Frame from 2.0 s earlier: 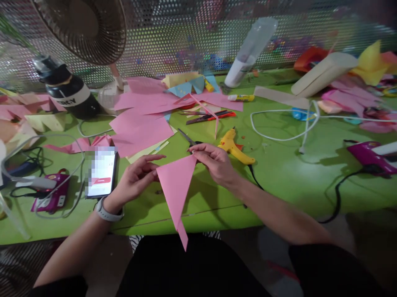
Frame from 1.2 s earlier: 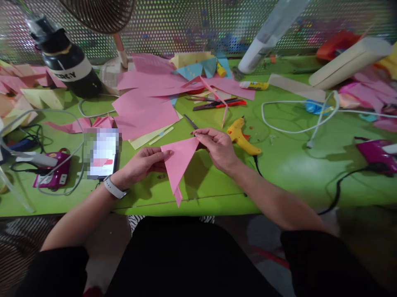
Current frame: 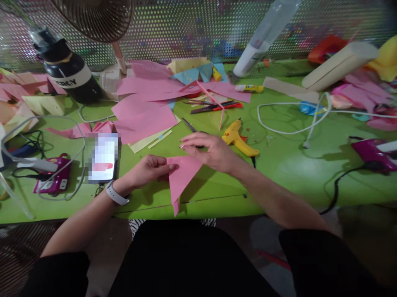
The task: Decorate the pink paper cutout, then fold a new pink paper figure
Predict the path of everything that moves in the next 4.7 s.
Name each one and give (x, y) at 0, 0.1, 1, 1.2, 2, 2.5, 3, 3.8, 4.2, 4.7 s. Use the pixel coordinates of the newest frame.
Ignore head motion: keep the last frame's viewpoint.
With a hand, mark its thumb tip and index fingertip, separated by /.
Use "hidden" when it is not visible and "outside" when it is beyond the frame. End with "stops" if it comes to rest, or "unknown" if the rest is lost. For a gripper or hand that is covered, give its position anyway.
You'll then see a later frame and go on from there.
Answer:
folded pink paper triangle: (182, 175) (181, 181) (179, 186) (177, 180) (189, 176) (179, 158) (180, 156) (178, 154) (174, 157) (180, 171)
left hand: (178, 168)/(172, 177) (180, 171)/(171, 181) (179, 179)/(166, 187) (175, 168)/(175, 175) (181, 170)/(179, 157) (160, 157)/(163, 147) (162, 165)/(165, 161) (162, 165)/(167, 159) (159, 155)/(162, 153) (172, 160)/(173, 166)
right hand: (184, 150)/(180, 152) (174, 161)/(176, 165) (172, 171)/(172, 170) (182, 171)/(170, 155) (188, 165)/(184, 162) (192, 150)/(196, 156) (203, 141)/(205, 135) (182, 150)/(189, 143) (184, 152)/(190, 147) (187, 162)/(179, 161)

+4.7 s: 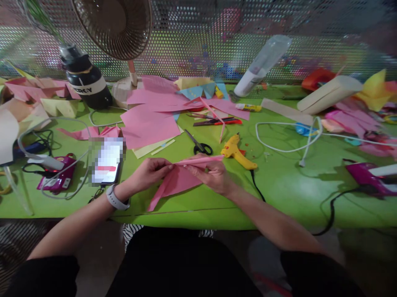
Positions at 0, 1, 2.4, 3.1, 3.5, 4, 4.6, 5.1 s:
folded pink paper triangle: (181, 178) (175, 179) (181, 186) (178, 182) (176, 178) (175, 180) (173, 179) (173, 177)
left hand: (174, 167)/(175, 173) (175, 162)/(177, 167) (181, 172)/(178, 179) (176, 169)/(173, 176) (174, 165)/(173, 170) (179, 171)/(174, 162) (180, 171)/(175, 161) (181, 177)/(179, 164)
right hand: (188, 169)/(181, 168) (185, 180)/(173, 180) (185, 173)/(185, 176) (193, 176)/(192, 177) (188, 171)/(193, 177) (186, 174)/(189, 176) stops

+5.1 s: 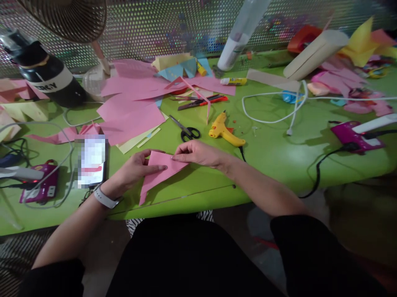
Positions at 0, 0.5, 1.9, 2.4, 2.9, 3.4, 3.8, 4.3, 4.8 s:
folded pink paper triangle: (159, 169) (160, 168) (166, 155) (166, 157) (169, 158) (170, 161) (170, 159) (168, 157) (167, 156)
left hand: (167, 168)/(165, 155) (168, 168)/(165, 155) (165, 166)/(166, 167) (165, 168)/(167, 169) (168, 170)/(168, 172) (169, 172)/(168, 174) (164, 172)/(166, 173) (161, 170)/(164, 169) (162, 169)/(165, 168)
right hand: (171, 164)/(175, 162) (172, 164)/(176, 162) (175, 149)/(181, 150) (176, 152)/(180, 152) (178, 153)/(181, 152) (178, 159)/(180, 158) (184, 158)/(192, 160) (186, 159)/(187, 162) (186, 160)/(188, 160)

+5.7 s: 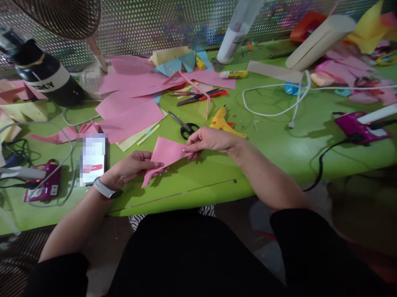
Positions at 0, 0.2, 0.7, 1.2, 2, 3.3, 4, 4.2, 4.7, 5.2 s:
folded pink paper triangle: (165, 154) (165, 154) (164, 153) (172, 160) (177, 148) (174, 141) (167, 170) (167, 171) (167, 175) (167, 178)
left hand: (162, 167)/(165, 165) (162, 166)/(165, 164) (163, 165)/(163, 165) (168, 172)/(169, 173) (166, 166)/(165, 164) (156, 157)/(155, 149) (166, 162)/(164, 163) (166, 163)/(161, 166) (170, 165)/(163, 165) (165, 161)/(165, 165)
right hand: (183, 153)/(185, 155) (184, 153)/(185, 155) (186, 153)/(186, 154) (174, 151)/(173, 152) (178, 138)/(179, 140) (183, 131)/(181, 134) (168, 160)/(169, 165) (170, 160)/(169, 165) (170, 161)/(168, 167) (169, 164)/(169, 167)

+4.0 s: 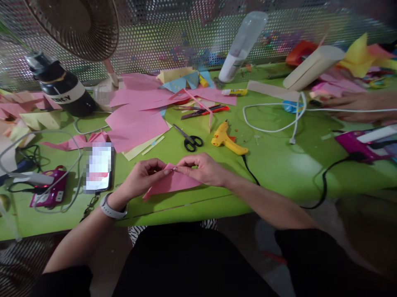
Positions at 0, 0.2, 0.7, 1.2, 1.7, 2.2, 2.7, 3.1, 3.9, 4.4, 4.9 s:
folded pink paper triangle: (172, 181) (173, 181) (172, 185) (172, 188) (172, 190) (169, 191) (152, 176) (158, 178) (156, 183) (164, 161) (170, 158)
left hand: (172, 172)/(170, 173) (171, 173)/(167, 176) (176, 175)/(169, 176) (171, 172)/(170, 175) (170, 174)/(168, 178) (169, 174)/(167, 179) (148, 159)/(147, 163) (153, 161)/(153, 164) (158, 153)/(163, 160) (160, 164)/(164, 157) (151, 159)/(154, 148)
right hand: (174, 171)/(174, 175) (176, 171)/(174, 175) (175, 172)/(173, 177) (174, 174)/(174, 177) (175, 176)/(173, 178) (174, 176)/(171, 177) (187, 156)/(183, 161) (179, 165)/(179, 171) (183, 191)/(161, 160) (177, 158)/(179, 165) (174, 165)/(179, 168)

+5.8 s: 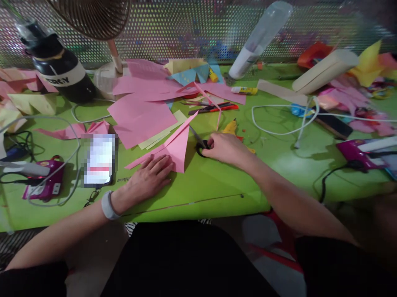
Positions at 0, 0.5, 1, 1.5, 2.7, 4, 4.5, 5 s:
black-handled scissors: (201, 143) (217, 176) (213, 179) (213, 177) (209, 177) stops
left hand: (170, 180)/(175, 166) (173, 178)/(175, 156) (177, 179)/(179, 153) (170, 164)/(178, 153) (169, 164)/(180, 154) (169, 164)/(180, 154) (169, 164)/(178, 155) (165, 165)/(170, 158)
right hand: (204, 151)/(208, 150) (214, 186)/(224, 185) (208, 192)/(218, 192) (208, 190)/(217, 190) (202, 188)/(216, 190) stops

